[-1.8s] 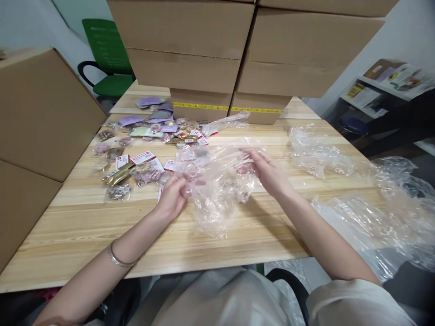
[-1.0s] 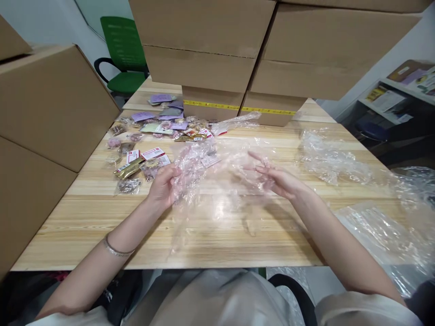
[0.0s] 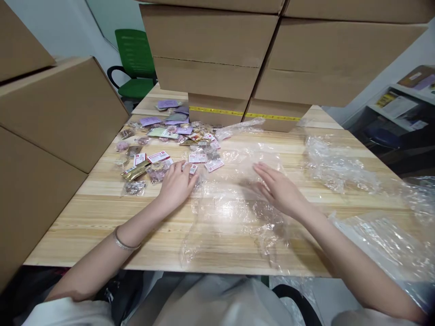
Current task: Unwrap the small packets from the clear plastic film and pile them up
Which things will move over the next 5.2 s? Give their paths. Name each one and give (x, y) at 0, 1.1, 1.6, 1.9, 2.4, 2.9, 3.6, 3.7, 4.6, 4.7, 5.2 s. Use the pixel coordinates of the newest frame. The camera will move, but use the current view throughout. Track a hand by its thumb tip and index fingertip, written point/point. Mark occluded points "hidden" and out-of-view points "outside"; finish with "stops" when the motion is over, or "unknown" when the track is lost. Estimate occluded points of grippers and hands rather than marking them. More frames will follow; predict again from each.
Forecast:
clear plastic film sheet: (232, 208) (234, 219) (234, 219) (234, 219) (234, 219) (234, 219) (234, 219) (234, 219) (234, 208) (235, 207) (236, 200)
purple sachet: (150, 120) (150, 120) (150, 120) (159, 124) (177, 131) (176, 131) (233, 206) (228, 205) (231, 195) (231, 196) (226, 199)
green and silver foil sachet: hidden hidden hidden hidden hidden hidden (259, 209) (257, 205) (244, 202) (243, 202) (246, 201)
bunch of purple and grey sachets: (179, 120) (183, 120) (177, 148) (177, 148) (188, 146) (189, 148) (194, 145) stops
left hand: (196, 174)/(192, 164) (191, 120)/(189, 117) (179, 119)/(172, 120) unknown
right hand: (257, 187)/(250, 169) (224, 211)/(219, 184) unknown

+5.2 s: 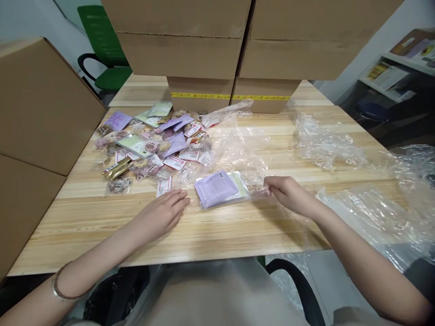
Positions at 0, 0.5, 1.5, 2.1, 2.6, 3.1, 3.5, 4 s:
clear plastic film sheet: (228, 187) (219, 186) (232, 200) (226, 197) (225, 193) (225, 182) (225, 192) (223, 191)
purple sachet: (215, 188) (216, 184) (225, 193) (220, 192) (223, 192) (216, 195) (202, 188) (200, 193)
green and silver foil sachet: (236, 187) (229, 194) (246, 205) (234, 207) (235, 194) (229, 182) (228, 194) (223, 192)
left hand: (182, 211)/(192, 201) (174, 195)/(173, 201) (232, 228)/(238, 199) (195, 206)/(211, 197) (184, 198)/(185, 205) (184, 177)/(172, 187) (206, 218)/(215, 201) (193, 200)/(209, 191)
right hand: (273, 190)/(270, 198) (239, 190)/(232, 184) (259, 197)/(265, 192) (257, 208)/(236, 200) (260, 197)/(249, 197) (240, 174)/(246, 180) (258, 195)/(257, 188) (259, 201)/(239, 188)

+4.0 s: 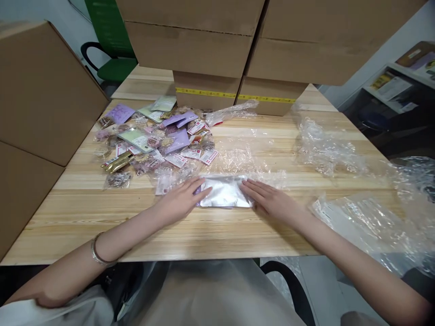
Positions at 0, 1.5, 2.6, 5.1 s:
clear plastic film sheet: (223, 191) (215, 196) (206, 196) (298, 106)
purple sachet: (200, 192) (211, 191) (212, 196) (298, 106)
green and silver foil sachet: (224, 192) (226, 200) (217, 203) (298, 107)
left hand: (193, 198)/(209, 190) (227, 220)/(229, 203) (184, 205)/(184, 223) (208, 185)/(215, 183)
right hand: (259, 204)/(240, 189) (237, 213)/(223, 191) (220, 191)/(221, 193) (302, 109)/(308, 109)

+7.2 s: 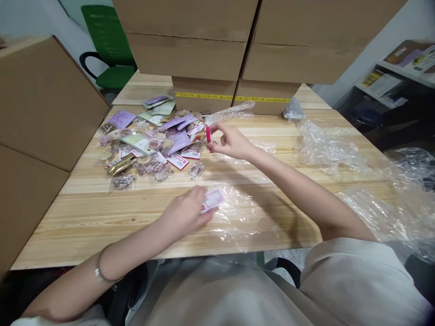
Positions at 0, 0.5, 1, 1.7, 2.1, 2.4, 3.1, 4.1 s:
clear plastic film sheet: (241, 204) (241, 204) (241, 204) (246, 179) (247, 175) (246, 177) (246, 171) (244, 169)
red and white card packet: (212, 200) (235, 203) (240, 208) (241, 205) (243, 208) (242, 214) (241, 199) (237, 190)
red and white card packet: (209, 136) (245, 202) (241, 206) (241, 204) (243, 207) (242, 213) (241, 197) (237, 190)
left hand: (216, 207)/(205, 198) (242, 216)/(241, 186) (207, 261)/(229, 220) (223, 195)/(222, 191) (242, 214)/(246, 200) (238, 218)/(240, 205) (243, 206)/(242, 196) (233, 199)/(238, 180)
right hand: (209, 144)/(206, 132) (244, 212)/(241, 195) (272, 256)/(255, 227) (257, 198)/(266, 212) (253, 206)/(257, 189) (250, 218)/(242, 202) (248, 204)/(245, 194) (244, 194)/(244, 183)

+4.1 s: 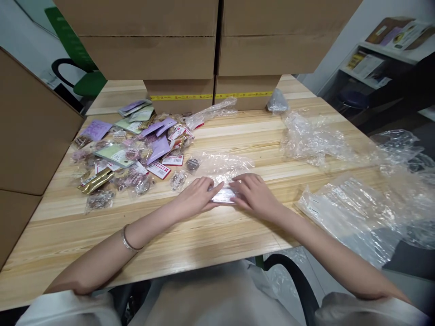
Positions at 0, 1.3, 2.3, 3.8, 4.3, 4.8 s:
clear plastic film sheet: (223, 177) (220, 176) (218, 184) (214, 198) (225, 195) (226, 165)
red and white card packet: (224, 195) (223, 177) (220, 181) (216, 198) (226, 194) (227, 166)
red and white card packet: (224, 195) (223, 177) (220, 181) (216, 198) (226, 194) (227, 166)
left hand: (219, 205)/(224, 185) (210, 182)/(217, 170) (213, 195)/(216, 179) (204, 206)/(208, 200) (215, 190)/(210, 195) (227, 156)/(232, 160)
right hand: (230, 199)/(230, 187) (230, 185)/(224, 174) (225, 190)/(228, 187) (229, 204)/(224, 188) (231, 201)/(233, 196) (245, 171)/(230, 158)

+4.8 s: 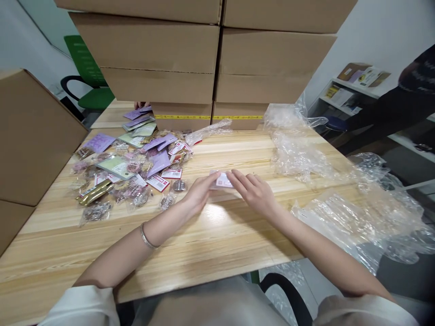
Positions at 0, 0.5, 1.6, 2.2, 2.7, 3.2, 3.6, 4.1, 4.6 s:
clear plastic film sheet: (223, 180) (223, 175) (280, 122) (252, 172) (273, 131) hidden hidden hidden hidden
red and white card packet: (223, 180) (223, 175) (280, 122) (252, 172) (273, 131) hidden hidden hidden hidden
red and white card packet: (223, 180) (223, 175) (280, 122) (252, 172) (273, 131) hidden hidden hidden hidden
crumpled clear plastic film: (285, 119) (285, 119) (279, 122) (246, 132) (232, 151) (230, 163) (231, 160) (254, 116) (196, 190)
left hand: (224, 172)/(228, 176) (220, 174)/(215, 175) (215, 171)/(217, 170) (236, 152)/(239, 139) (236, 173)/(236, 168) (225, 184)/(229, 182) (209, 174)/(215, 165) (215, 152)/(215, 144) (184, 188)/(196, 183)
right hand: (239, 185)/(226, 173) (230, 178)/(238, 161) (275, 120)/(277, 118) (256, 172)/(250, 173) (267, 121)/(268, 123) (254, 130)/(255, 128) (236, 154)/(236, 148) unknown

